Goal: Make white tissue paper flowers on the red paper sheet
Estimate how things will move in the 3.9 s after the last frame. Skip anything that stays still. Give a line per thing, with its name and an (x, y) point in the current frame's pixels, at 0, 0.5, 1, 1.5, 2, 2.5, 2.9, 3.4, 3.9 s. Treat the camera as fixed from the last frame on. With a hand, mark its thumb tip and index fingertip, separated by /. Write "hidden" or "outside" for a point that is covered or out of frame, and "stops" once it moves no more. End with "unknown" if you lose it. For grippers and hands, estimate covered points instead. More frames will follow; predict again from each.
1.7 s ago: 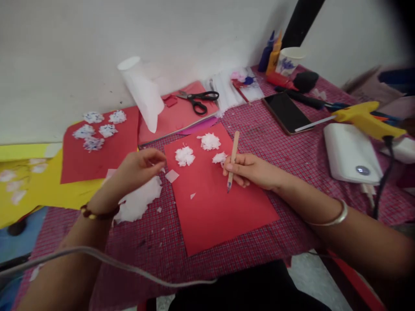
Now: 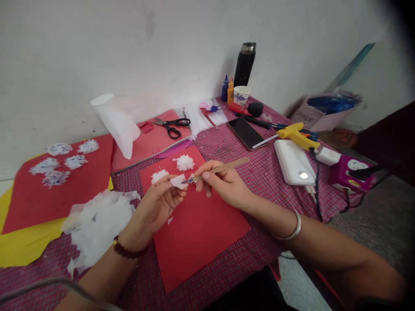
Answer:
wooden craft stick: (217, 170) (217, 172) (216, 173) (216, 169) (220, 156) (218, 155) (217, 155) (214, 158) (203, 161)
small white tissue square: (178, 181) (181, 185) (181, 185) (181, 182) (196, 173) (209, 171) (209, 177) (201, 174) (196, 175)
left hand: (178, 180)/(180, 180) (184, 181)/(183, 183) (185, 182)/(183, 183) (182, 185)/(180, 181) (193, 179)/(196, 178) (192, 185)/(203, 179) (197, 178)/(198, 181) (196, 176)/(194, 180) (194, 175)/(194, 178)
right hand: (201, 173)/(195, 177) (200, 175)/(195, 179) (198, 177)/(193, 180) (200, 173)/(195, 175) (204, 157)/(198, 162) (210, 155)/(211, 162) (208, 160)/(211, 165) (204, 168)/(204, 172) (197, 171)/(197, 174)

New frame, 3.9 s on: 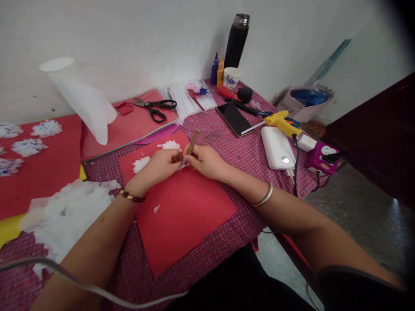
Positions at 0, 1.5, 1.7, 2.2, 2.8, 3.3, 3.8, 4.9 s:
wooden craft stick: (191, 147) (197, 155) (197, 155) (197, 155) (206, 153) (206, 168) (208, 166) (212, 160)
small white tissue square: hidden (106, 179) (110, 186) (111, 186) (157, 177) (178, 172) stops
left hand: (182, 162)/(182, 166) (103, 180)/(102, 182) (111, 185)/(111, 186) (112, 186)/(106, 187) (162, 182)/(155, 178) (178, 177)/(174, 173) (164, 167)/(160, 169) (165, 160)/(171, 164)
right hand: (185, 158)/(185, 160) (184, 163)/(188, 169) (185, 163)/(189, 169) (185, 164)/(188, 169) (189, 156)/(184, 159) (178, 169)/(185, 172) (180, 166)/(186, 169) (181, 165)/(187, 172)

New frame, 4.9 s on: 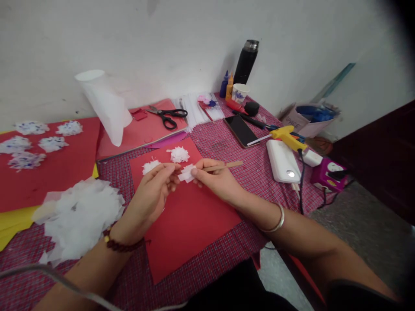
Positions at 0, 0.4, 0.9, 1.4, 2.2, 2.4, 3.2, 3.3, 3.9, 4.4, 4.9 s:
wooden craft stick: (219, 168) (219, 173) (224, 176) (223, 174) (218, 162) (218, 157) (217, 159) (215, 155) (217, 151) (207, 156) (201, 159)
small white tissue square: (187, 174) (185, 172) (180, 170) (178, 172) (190, 170) (187, 170) (187, 171) (192, 170) (194, 170) (193, 171) (190, 172)
left hand: (176, 164)/(181, 168) (187, 174)/(185, 176) (183, 172)/(178, 173) (169, 164)/(175, 171) (186, 181)/(192, 180) (181, 174)/(181, 177) (185, 169)/(182, 175) (189, 171)/(189, 173) (182, 171)/(185, 171) (189, 186)/(187, 160) (188, 186)/(186, 160)
right hand: (190, 170)/(195, 177) (191, 170)/(192, 173) (198, 175)/(192, 179) (198, 174)/(192, 177) (203, 154)/(198, 167) (203, 164)/(197, 162) (202, 162)/(198, 164) (203, 153)/(199, 162) (203, 154)/(203, 162) (196, 163)/(196, 169) (192, 164)/(194, 169)

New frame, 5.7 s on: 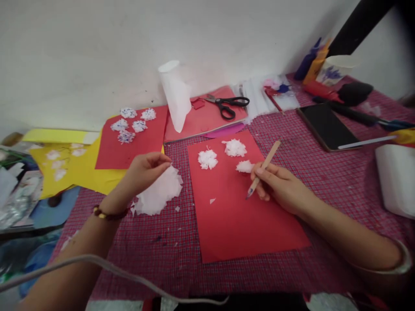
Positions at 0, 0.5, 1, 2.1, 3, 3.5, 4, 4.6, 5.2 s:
wooden craft stick: (263, 169) (262, 170) (263, 169) (263, 171) (286, 155) (269, 168) (279, 162) (287, 170) (292, 161)
small white tissue square: hidden hidden hidden (123, 193) (216, 174) (222, 176) (228, 185) (236, 183) (245, 184)
left hand: (170, 164)/(170, 164) (174, 183)/(180, 181) (163, 177)/(165, 177) (125, 201)/(127, 205) (222, 179)/(217, 178) (231, 186)/(229, 183) (232, 193)/(233, 181) (233, 184)/(230, 181) (248, 199)/(238, 186)
right hand: (253, 168)/(253, 179) (251, 171)/(250, 181) (252, 169)/(251, 179) (250, 173)/(251, 179) (262, 156)/(254, 161) (248, 172)/(241, 171) (260, 166)/(250, 165) (256, 172)/(247, 172) (256, 171)/(249, 170)

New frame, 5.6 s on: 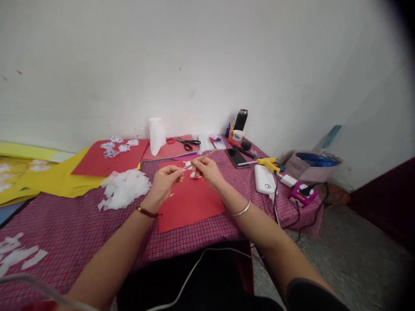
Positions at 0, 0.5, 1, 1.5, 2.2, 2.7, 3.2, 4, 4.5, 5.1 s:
wooden craft stick: (198, 159) (197, 158) (200, 159) (198, 162) (198, 160) (189, 177) (186, 180) stops
small white tissue square: (187, 165) (190, 166) (195, 175) (194, 175) (195, 175) hidden hidden hidden hidden hidden
left hand: (185, 170)/(182, 173) (187, 174)/(186, 175) (187, 190)/(189, 186) (187, 190)/(188, 185) (187, 190)/(187, 186) (176, 187)/(179, 180) (100, 194)/(101, 194) (138, 192)/(129, 191) (131, 187)/(124, 189) (126, 184)/(126, 179)
right hand: (193, 161)/(193, 163) (193, 160)/(191, 162) (194, 168)/(195, 171) (194, 168)/(194, 171) (194, 165)/(195, 167) (183, 180)/(187, 185) (181, 185)/(185, 190) stops

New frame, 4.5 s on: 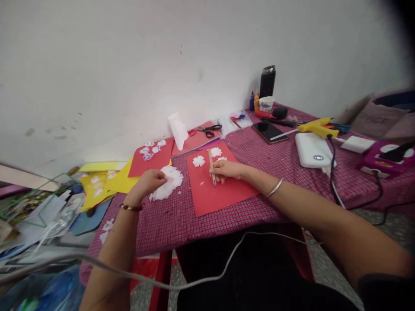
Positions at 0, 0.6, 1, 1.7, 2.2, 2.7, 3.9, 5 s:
wooden craft stick: (212, 167) (213, 168) (212, 168) (212, 167) (215, 160) (216, 160) (218, 162) (217, 154)
small white tissue square: hidden hidden hidden (162, 160) (162, 160) (165, 162) (201, 165) (197, 168)
left hand: (167, 182)/(162, 184) (162, 180)/(161, 176) (170, 180)/(168, 183) (187, 177)/(190, 178) (161, 160)/(163, 162) (166, 159)/(163, 157) (202, 169)/(201, 166) (191, 167)/(194, 168)
right hand: (207, 173)/(213, 177) (207, 173)/(213, 176) (208, 173)/(213, 177) (208, 173)/(212, 177) (209, 166)/(214, 169) (210, 166)/(214, 169) (204, 167)/(208, 167) (206, 158)/(203, 161)

